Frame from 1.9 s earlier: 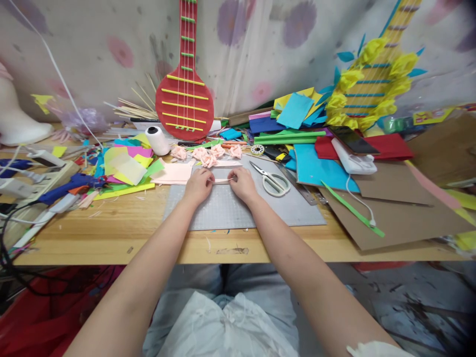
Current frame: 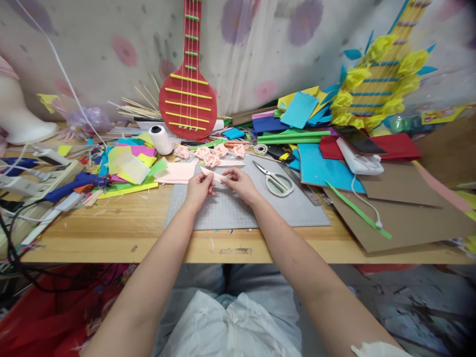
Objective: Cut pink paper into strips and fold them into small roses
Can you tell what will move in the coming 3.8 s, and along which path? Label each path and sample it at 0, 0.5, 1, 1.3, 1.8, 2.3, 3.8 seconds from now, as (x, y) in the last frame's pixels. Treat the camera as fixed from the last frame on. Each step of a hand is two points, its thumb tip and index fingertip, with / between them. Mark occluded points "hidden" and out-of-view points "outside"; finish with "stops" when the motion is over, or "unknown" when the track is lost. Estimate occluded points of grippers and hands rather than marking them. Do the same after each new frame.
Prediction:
left hand: (216, 172)/(213, 180) (217, 172)/(214, 178) (212, 170)/(210, 177) (210, 169)/(208, 176) (215, 173)/(206, 167) (217, 175)/(207, 166) (214, 181)/(213, 166)
right hand: (221, 180)/(224, 176) (221, 175)/(222, 180) (224, 174)/(233, 180) (232, 165)/(235, 177) (224, 175)/(228, 180) (218, 179)/(221, 185) (226, 181)/(225, 182)

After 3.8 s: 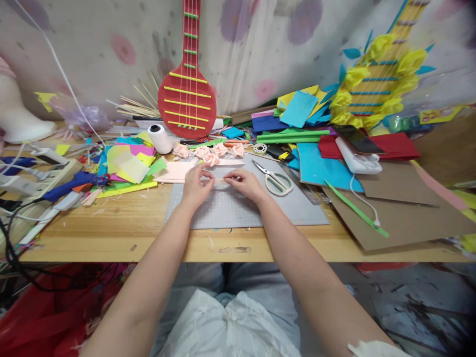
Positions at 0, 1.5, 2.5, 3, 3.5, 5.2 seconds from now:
narrow folded pink paper strip: (219, 181) (217, 181) (219, 180) (222, 176) (219, 177) (232, 169)
left hand: (213, 180)/(212, 165) (212, 180)/(207, 166) (205, 180)/(200, 168) (196, 176)/(187, 165) (211, 179)/(199, 168) (182, 177)/(183, 175)
right hand: (225, 180)/(224, 181) (223, 179)/(223, 182) (232, 176)/(231, 178) (235, 175)/(235, 177) (229, 179)/(232, 174) (239, 170)/(241, 166)

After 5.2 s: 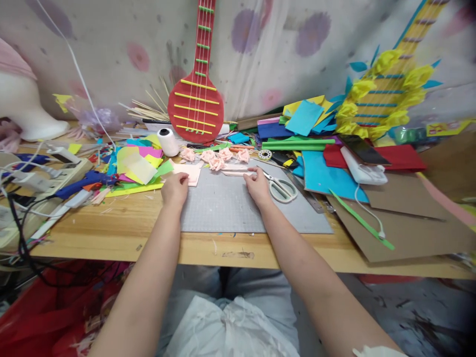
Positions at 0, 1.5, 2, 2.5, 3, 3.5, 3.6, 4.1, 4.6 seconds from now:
wide pink paper strip: (183, 174) (187, 171) (193, 173) (198, 172) (199, 172) (223, 172) (239, 178) (232, 186) (233, 184)
left hand: (189, 179)/(189, 177) (191, 181)/(195, 177) (191, 179)/(190, 171) (197, 182)/(194, 168) (198, 181)/(193, 168) (219, 178)/(215, 163) (231, 185)/(231, 171) (221, 193)/(220, 188) (213, 189)/(215, 189)
right hand: (245, 174)/(246, 171) (240, 176)/(240, 174) (240, 176)/(239, 175) (241, 177)/(240, 176) (240, 177)/(239, 176) (237, 182)/(238, 165) (237, 187)/(232, 170) (240, 189)/(240, 191) (247, 189)/(244, 186)

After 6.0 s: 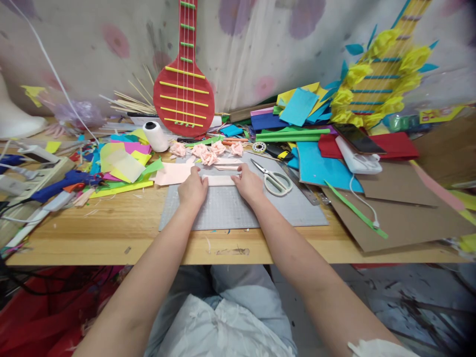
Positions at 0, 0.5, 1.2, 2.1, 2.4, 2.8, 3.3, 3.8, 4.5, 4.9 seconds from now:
left hand: (206, 178)/(200, 170) (206, 178)/(198, 169) (207, 179)/(202, 174) (220, 183)/(206, 177) (218, 184)/(206, 179) (199, 185)/(202, 173) (207, 183)/(203, 170) (205, 178)/(203, 172) (202, 179)/(200, 177) (206, 190)/(210, 190)
right hand: (234, 177)/(237, 171) (236, 177)/(237, 174) (236, 177)/(236, 176) (224, 182)/(234, 172) (238, 180)/(237, 172) (240, 182)/(236, 174) (236, 185)/(232, 174) (232, 183)/(227, 184) (223, 185)/(218, 188) (222, 193)/(218, 192)

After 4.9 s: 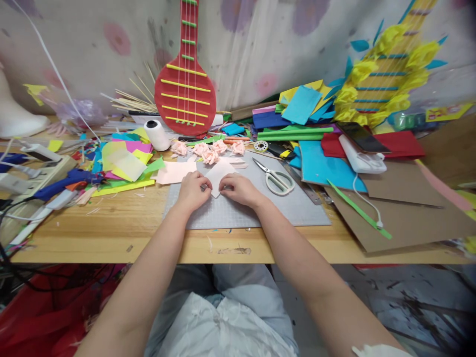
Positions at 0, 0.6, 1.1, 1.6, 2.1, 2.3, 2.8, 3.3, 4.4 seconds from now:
wide pink paper strip: (218, 178) (218, 177) (218, 176) (217, 176) (218, 174) (218, 174) (217, 174) (218, 175) (225, 185)
left hand: (208, 188)/(212, 189) (210, 184)/(207, 188) (213, 186)/(207, 189) (212, 186)/(209, 185) (215, 187)/(215, 185) (209, 187)/(215, 185) (207, 187)/(215, 185) (214, 188)/(215, 186) (215, 190)/(222, 184)
right hand: (223, 192)/(220, 191) (219, 186)/(221, 189) (219, 185)/(222, 189) (219, 185)/(221, 187) (220, 185)/(220, 182) (222, 186)/(220, 182) (219, 188)/(219, 182) (223, 187)/(218, 182) (234, 184)/(232, 178)

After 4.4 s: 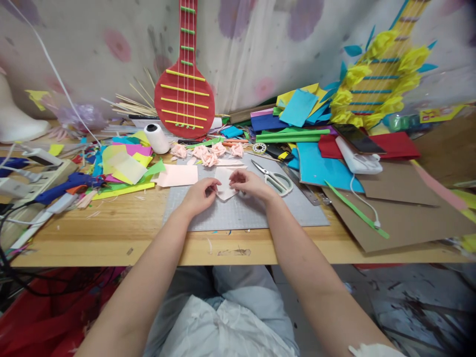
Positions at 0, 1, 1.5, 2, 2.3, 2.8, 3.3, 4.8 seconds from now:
left hand: (214, 192)/(221, 186) (221, 193)/(225, 187) (221, 192)/(225, 183) (222, 192)/(222, 182) (222, 193)/(221, 187) (225, 197)/(223, 192) (226, 202)/(222, 192) (207, 182)/(212, 173)
right hand: (233, 186)/(231, 180) (232, 194)/(227, 186) (231, 195)/(226, 186) (231, 195)/(226, 187) (231, 194)/(226, 187) (231, 194)/(226, 186) (228, 195)/(226, 187) (242, 175)/(241, 169)

